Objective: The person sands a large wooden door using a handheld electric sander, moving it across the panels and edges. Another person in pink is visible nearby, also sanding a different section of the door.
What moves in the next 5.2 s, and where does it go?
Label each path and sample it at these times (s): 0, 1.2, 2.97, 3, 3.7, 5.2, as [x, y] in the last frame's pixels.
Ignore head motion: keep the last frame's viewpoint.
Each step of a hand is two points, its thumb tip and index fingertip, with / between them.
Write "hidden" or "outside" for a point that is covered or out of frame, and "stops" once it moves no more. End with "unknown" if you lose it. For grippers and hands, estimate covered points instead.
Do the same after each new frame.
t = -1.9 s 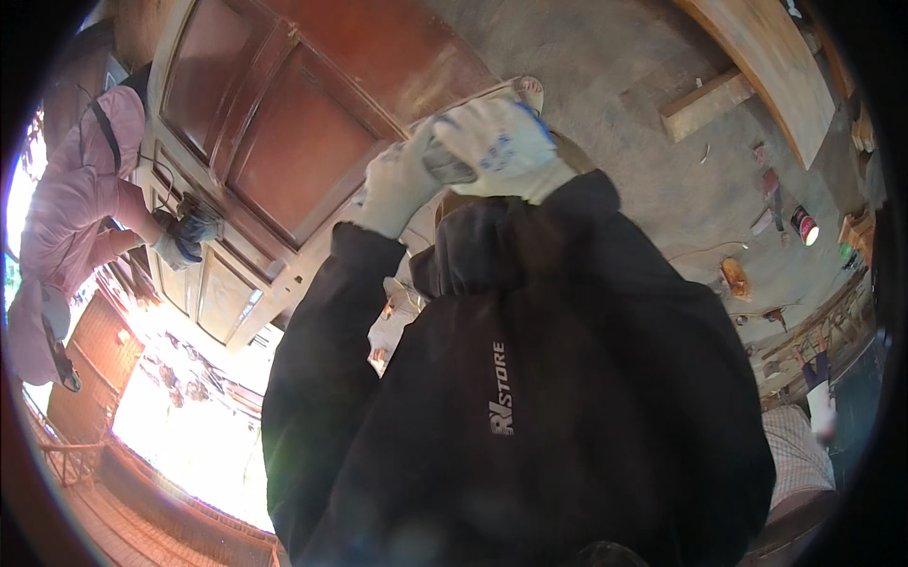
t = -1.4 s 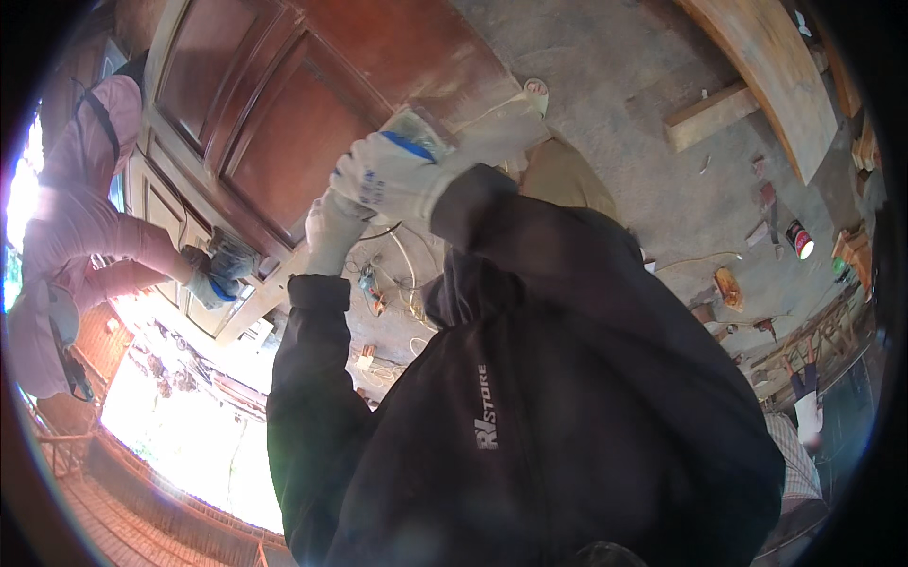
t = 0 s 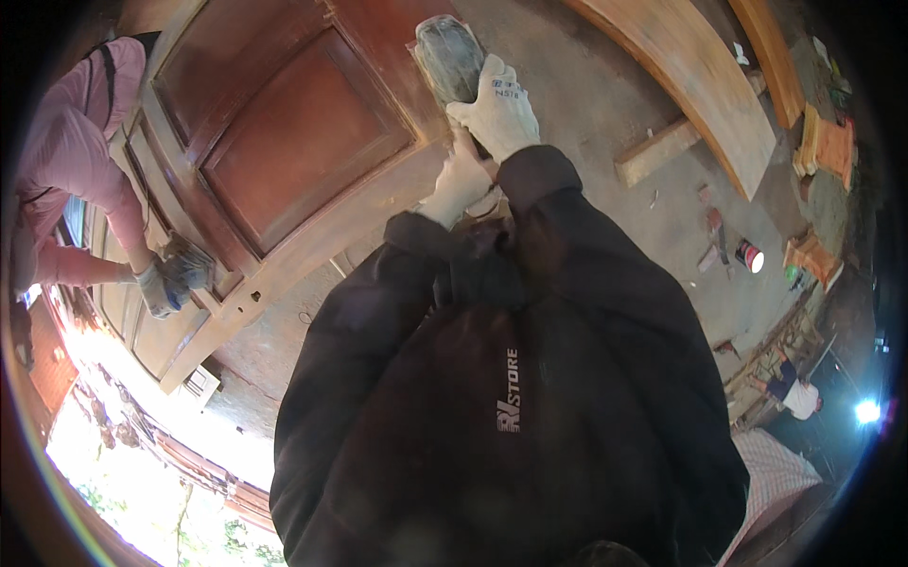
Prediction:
gray handheld electric sander: [454, 71] [574, 111] [623, 116] [623, 114] [494, 145] [425, 85]
left hand: [506, 164]/[468, 134] [433, 104]/[391, 94] [507, 113]/[441, 86] [502, 113]/[439, 87] [464, 118]/[442, 101] [394, 39]/[388, 41]
right hand: [455, 109]/[488, 72] [594, 144]/[582, 148] [638, 151]/[640, 154] [637, 151]/[640, 153] [542, 191]/[537, 136] [501, 82]/[492, 56]

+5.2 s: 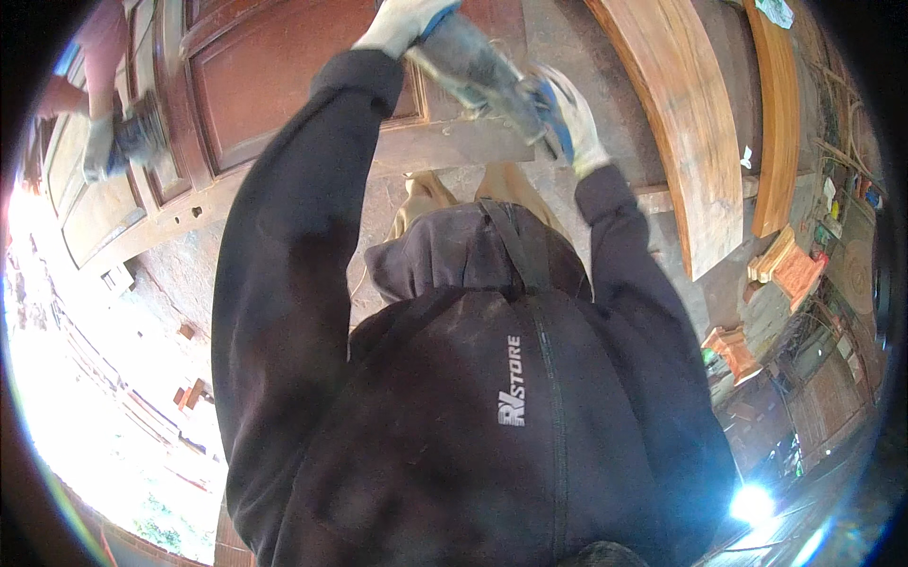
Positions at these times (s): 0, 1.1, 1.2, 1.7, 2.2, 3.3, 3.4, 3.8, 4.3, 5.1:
gray handheld electric sander: [471, 68] [445, 111] [446, 108] [445, 108] [449, 107] [458, 105] [448, 104] [456, 103] [467, 140] [510, 57]
left hand: [469, 12]/[461, 10] [411, 56]/[413, 65] [412, 56]/[412, 65] [411, 54]/[409, 65] [414, 52]/[415, 62] [425, 49]/[423, 58] [422, 48]/[421, 57] [421, 48]/[418, 57] [430, 98]/[426, 101] [496, 4]/[483, 9]
right hand: [543, 104]/[547, 77] [542, 145]/[542, 125] [543, 143]/[542, 123] [538, 121]/[539, 126] [535, 118]/[542, 126] [539, 115]/[544, 120] [543, 112]/[543, 119] [530, 117]/[542, 120] [505, 189]/[521, 138] [531, 88]/[541, 49]

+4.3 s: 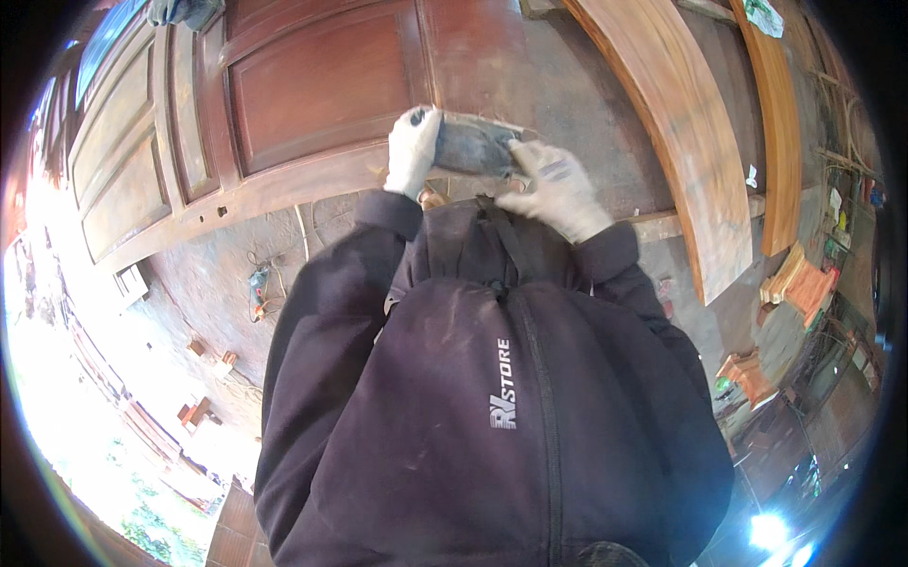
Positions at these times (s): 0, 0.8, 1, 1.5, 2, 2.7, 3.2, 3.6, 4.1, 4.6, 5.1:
gray handheld electric sander: [472, 146] [506, 69] [501, 133] [293, 177] [396, 178] [305, 179] [225, 188] [360, 151] [327, 171] [187, 222] [203, 214]
left hand: [437, 110]/[433, 114] [489, 22]/[479, 29] [474, 90]/[469, 98] [252, 166]/[263, 161] [351, 159]/[356, 160] [284, 159]/[296, 158] [212, 172]/[223, 168] [306, 128]/[318, 133] [287, 143]/[293, 147] [169, 211]/[176, 204] [184, 191]/[193, 186]
right hand: [510, 188]/[521, 141] [528, 95]/[533, 60] [524, 161]/[525, 119] [317, 170]/[316, 151] [427, 202]/[413, 149] [311, 203]/[286, 159] [218, 210]/[200, 176] [448, 195]/[447, 163] [403, 233]/[413, 205] [196, 225]/[192, 209] [212, 238]/[205, 206]

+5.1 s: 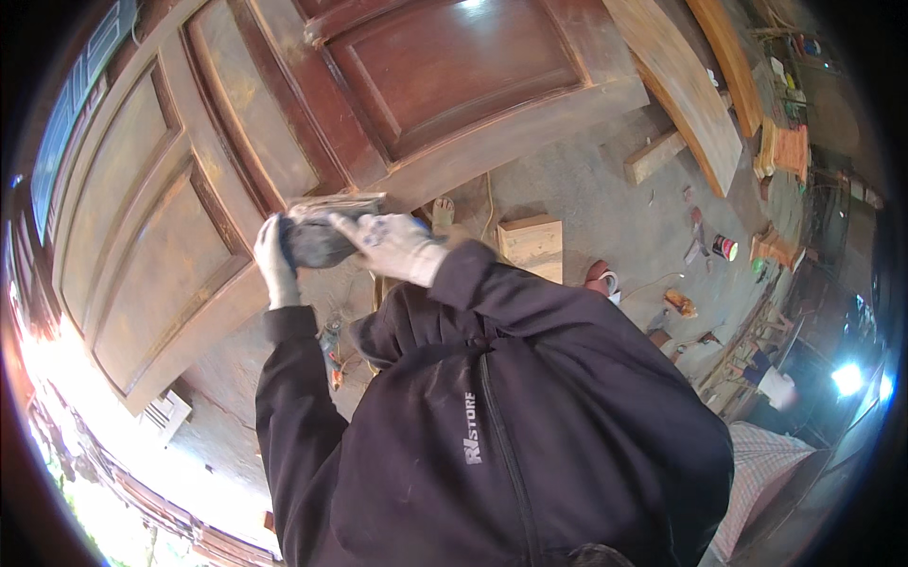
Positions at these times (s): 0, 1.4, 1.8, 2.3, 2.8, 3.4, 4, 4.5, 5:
gray handheld electric sander: [321, 235] [580, 106] [527, 125] [550, 126] [592, 108] [432, 177] [569, 99] [369, 240] [421, 157]
left hand: [271, 219]/[279, 213] [564, 74]/[550, 79] [502, 98]/[487, 101] [535, 93]/[516, 97] [581, 75]/[560, 79] [379, 172]/[380, 171] [546, 64]/[539, 75] [330, 238]/[336, 237] [366, 159]/[368, 163]
right hand: [360, 253]/[337, 213] [598, 124]/[584, 92] [558, 139]/[540, 105] [574, 148]/[560, 114] [603, 131]/[590, 91] [475, 173]/[446, 142] [588, 117]/[558, 75] [406, 229]/[364, 198] [448, 159]/[414, 132]

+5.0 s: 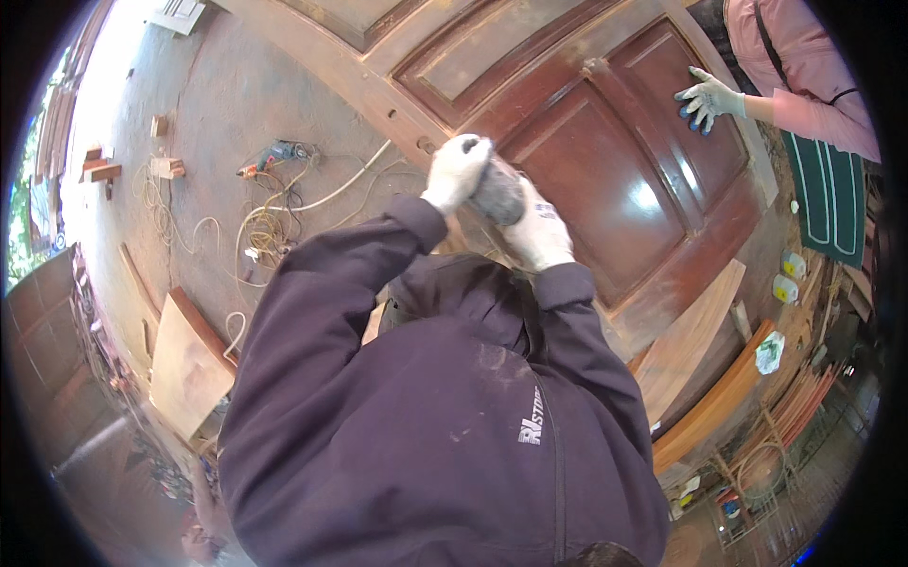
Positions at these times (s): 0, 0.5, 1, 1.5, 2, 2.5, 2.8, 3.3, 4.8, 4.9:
gray handheld electric sander: [498, 190] [642, 270] [555, 175] [634, 270] [532, 150] [634, 276] [587, 218] [584, 209] [451, 189] [491, 132]
left hand: [484, 141]/[480, 144] [659, 242]/[649, 245] [553, 133]/[544, 140] [653, 244]/[643, 245] [535, 109]/[527, 120] [647, 247]/[637, 246] [587, 179]/[578, 185] [587, 164]/[577, 169] [490, 173]/[483, 177] [526, 127]/[519, 134]
right hand: [503, 214]/[518, 178] [639, 294]/[652, 260] [570, 206]/[576, 162] [633, 295]/[648, 261] [549, 180]/[557, 144] [630, 297]/[644, 261] [592, 245]/[599, 201] [586, 233]/[598, 193] [427, 189]/[484, 184] [461, 139]/[520, 135]

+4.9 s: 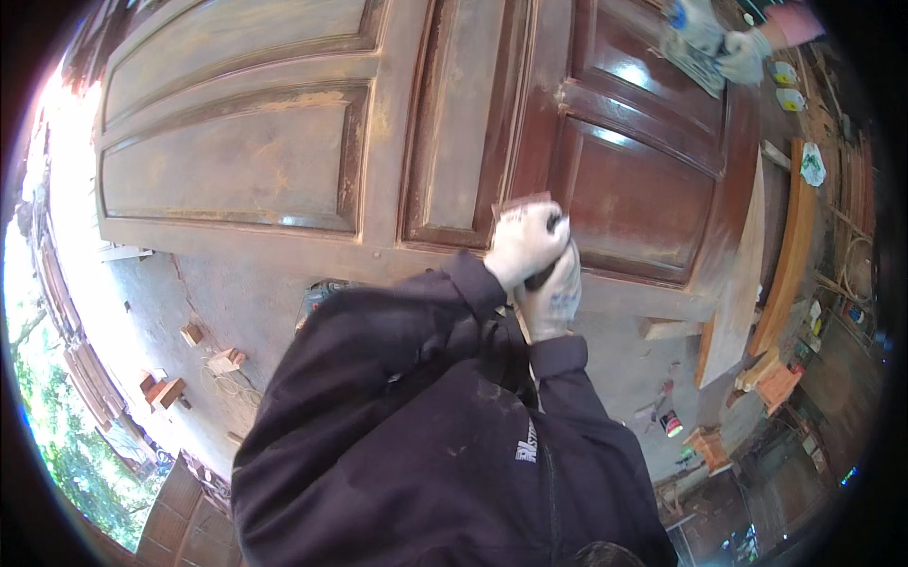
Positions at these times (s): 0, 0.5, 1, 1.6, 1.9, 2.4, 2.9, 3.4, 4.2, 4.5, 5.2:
gray handheld electric sander: [536, 249] [574, 38] [535, 244] [571, 70] [568, 104] [527, 255] [559, 80] [519, 285] [541, 173] [517, 298] [557, 135]
left hand: [564, 227]/[557, 228] outside/[580, 1] [575, 226]/[565, 232] [592, 20]/[593, 32] [585, 57]/[583, 60] [547, 242]/[553, 244] [577, 8]/[583, 18] [533, 270]/[541, 271] [552, 130]/[555, 139] [534, 278]/[539, 278] [582, 77]/[573, 80]
right hand: [515, 271]/[565, 241] [546, 26]/[581, 19] [510, 263]/[574, 244] [554, 62]/[603, 31] [545, 94]/[596, 68] [508, 281]/[550, 252] [548, 41]/[583, 9] [501, 310]/[540, 277] [517, 183]/[562, 142] [498, 313]/[540, 283] [536, 124]/[582, 93]

